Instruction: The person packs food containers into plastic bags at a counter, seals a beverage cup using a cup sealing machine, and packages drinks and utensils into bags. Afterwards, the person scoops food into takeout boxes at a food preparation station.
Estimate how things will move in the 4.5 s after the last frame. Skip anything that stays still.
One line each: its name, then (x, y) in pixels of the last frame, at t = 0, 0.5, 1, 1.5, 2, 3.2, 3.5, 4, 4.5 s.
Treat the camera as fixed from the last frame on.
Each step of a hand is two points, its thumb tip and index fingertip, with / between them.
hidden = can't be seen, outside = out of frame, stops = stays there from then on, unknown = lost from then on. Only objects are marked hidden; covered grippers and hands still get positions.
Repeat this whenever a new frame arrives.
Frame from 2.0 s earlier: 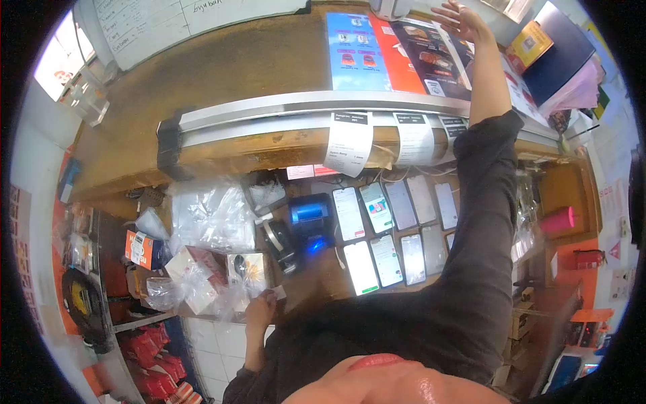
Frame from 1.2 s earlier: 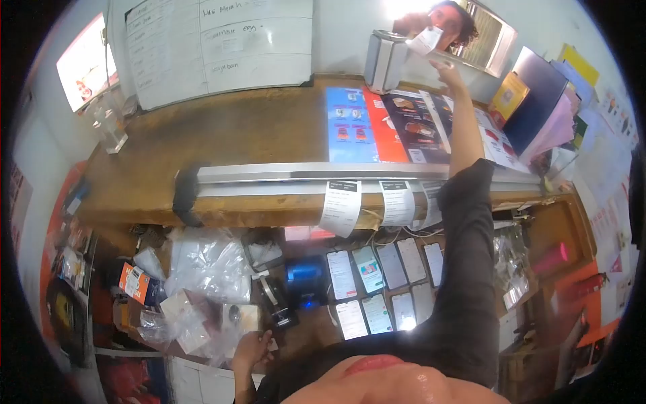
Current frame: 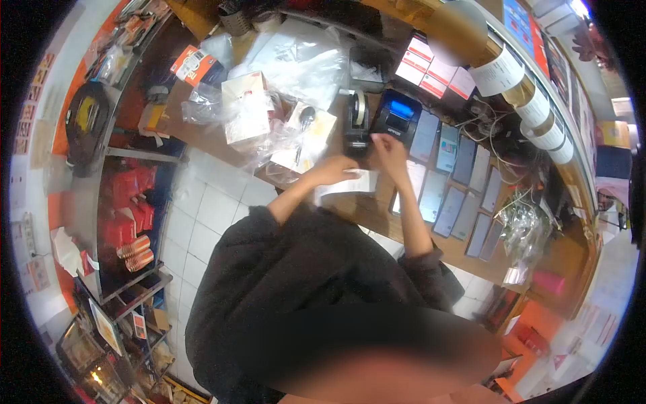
white paper receipt: (350, 183) (346, 174) (297, 155) (216, 124) (216, 121) (562, 16) (580, 54) hidden hidden
bagged red and white food boxes: (247, 109) (247, 109) (247, 109) (247, 109) (240, 106) (599, 88) (591, 99) (580, 75) (543, 0)
bagged white box with spoon: (305, 137) (305, 137) (305, 137) (305, 137) (305, 137) (305, 137) (305, 137) (305, 137) (316, 146)
left hand: (360, 177)/(355, 171) (356, 166)/(357, 166) (285, 141)/(290, 136) (201, 125)/(207, 122) (197, 126)/(194, 117) (177, 94)/(204, 78) (206, 76)/(239, 66) (233, 115)/(238, 112) (282, 148)/(289, 145)
right hand: (372, 137)/(373, 136) (358, 191)/(350, 199) (332, 160)/(330, 150) (234, 123)/(231, 114) (233, 145)/(238, 134) unknown

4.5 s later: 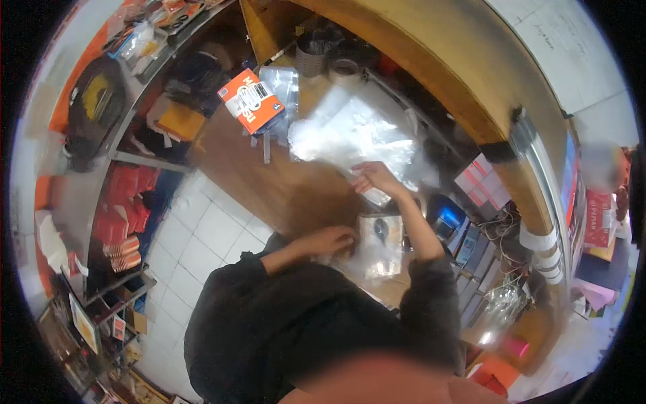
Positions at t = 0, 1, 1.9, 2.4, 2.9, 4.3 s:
clear plastic bag: (358, 141) (412, 200) (372, 265) (349, 288) (389, 303) (361, 314)
left hand: (352, 245)/(354, 238) (341, 156)/(348, 154) (334, 254)/(340, 237) (298, 292)/(299, 270) (366, 313)/(365, 303) (357, 284)/(362, 275)
right hand: (363, 174)/(353, 170) (431, 200)/(420, 194) (433, 247)/(438, 244) (458, 211)/(456, 211) (388, 308)/(391, 275) (350, 326)/(354, 324)

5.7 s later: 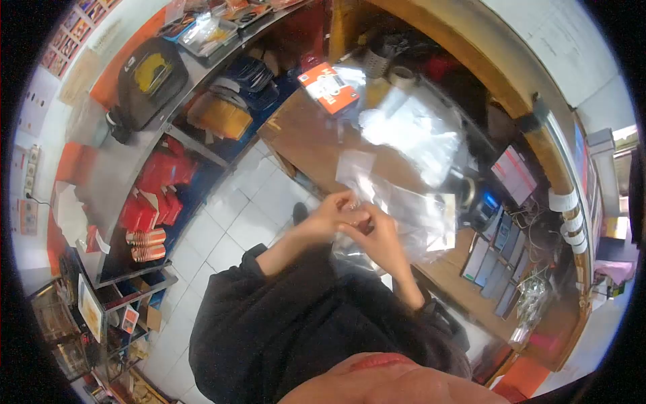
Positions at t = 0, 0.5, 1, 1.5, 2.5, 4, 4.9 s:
clear plastic bag: (378, 212) (318, 167) (318, 163) (333, 179) (350, 174) (330, 167) (356, 149)
left hand: (365, 212)/(351, 210) (318, 170)/(323, 168) (322, 171)/(324, 174) (320, 177)/(323, 178) (326, 156)/(337, 160) (342, 160)/(346, 157) (326, 124)/(317, 127)
right hand: (346, 224)/(357, 218) (331, 176)/(339, 178) (320, 181)/(330, 177) (334, 186)/(356, 161) (310, 179)/(312, 177) (323, 165)/(335, 168) (417, 182)/(423, 178)

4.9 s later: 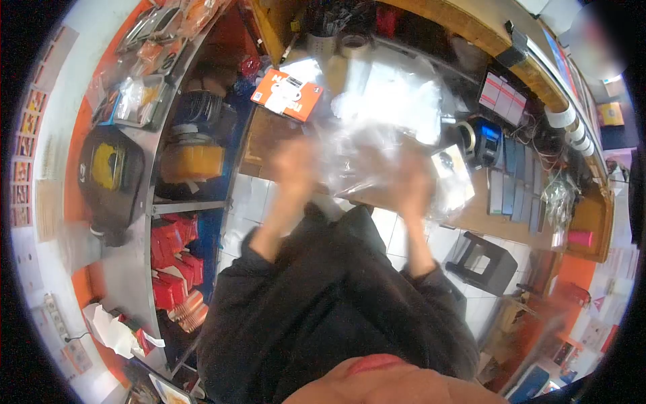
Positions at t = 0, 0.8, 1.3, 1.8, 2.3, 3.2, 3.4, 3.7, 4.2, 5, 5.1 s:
orange and blue food box: (287, 95) (287, 95) (287, 95) (287, 95) (273, 89) (307, 135) (345, 145) (371, 146) (388, 135) (361, 142) (363, 151)
clear plastic bag: (353, 160) (422, 123) (388, 199) (321, 144) (164, 127) (325, 142) (341, 141) (369, 140) (386, 133) (358, 141) (360, 149)
left hand: (310, 148)/(303, 156) (310, 106)/(307, 83) (333, 214)/(333, 204) (283, 148)/(286, 134) (175, 157)/(163, 133) (286, 149)/(288, 137) (310, 144)/(312, 141) (326, 137)/(321, 140) (380, 85)/(373, 75) (326, 129)/(321, 118) (335, 134)/(332, 123)
right hand: (426, 165)/(431, 158) (457, 102)/(460, 82) (426, 176)/(409, 180) (380, 158)/(382, 139) (276, 108)/(278, 67) (314, 167)/(323, 119) (343, 173)/(340, 128) (371, 146)/(368, 124) (436, 104)/(442, 102) (393, 145)/(394, 146) (396, 164)/(404, 168)

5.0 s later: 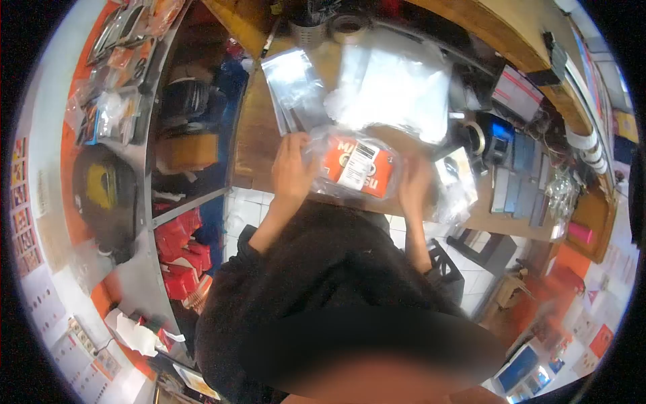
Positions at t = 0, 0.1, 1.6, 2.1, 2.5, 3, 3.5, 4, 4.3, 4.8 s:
orange and blue food box: (357, 167) (360, 167) (376, 177) (417, 197) (389, 161) (386, 159) (391, 162) (392, 154) (392, 161) (391, 152)
clear plastic bag: (353, 166) (357, 165) (374, 184) (388, 187) (363, 186) (370, 176) (377, 187) (416, 177) (378, 169) (383, 152)
left hand: (317, 155)/(310, 142) (328, 158)/(324, 145) (366, 191)/(371, 173) (385, 170)/(390, 157) (380, 184)/(383, 171) (384, 185)/(387, 170) (391, 172)/(397, 156) (392, 170)/(399, 157) (378, 162)/(375, 160) (388, 161)/(378, 153)
right hand: (393, 165)/(394, 162) (397, 172)/(405, 174) (393, 208)/(406, 175) (421, 175)/(411, 167) (458, 87)/(460, 88) (430, 151)/(427, 148) (438, 170)/(436, 166) (380, 174)/(373, 166) (379, 174)/(370, 170) (377, 179)/(375, 172)

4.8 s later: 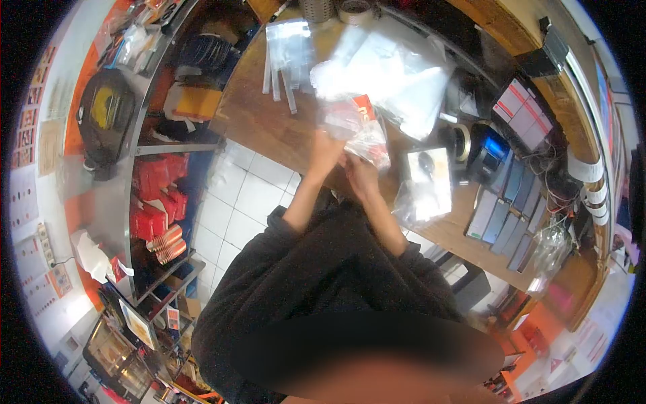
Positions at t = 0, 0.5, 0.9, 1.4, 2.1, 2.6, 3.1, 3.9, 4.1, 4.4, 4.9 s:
clear plastic bag: (352, 127) (353, 125) (355, 126) (343, 143) (339, 143) (345, 148) (350, 148) hidden hidden hidden hidden
left hand: (350, 132)/(344, 123) (357, 127)/(346, 118) (356, 127)/(347, 121) (345, 137)/(345, 136) (344, 134)/(342, 132) (347, 143)/(350, 138) (348, 149)/(350, 139) unknown
right hand: (344, 157)/(344, 150) (345, 152)/(346, 155) (346, 151)/(346, 153) (363, 142)/(364, 144) (357, 141)/(358, 138) (358, 138)/(359, 133) (372, 128)/(373, 123) unknown

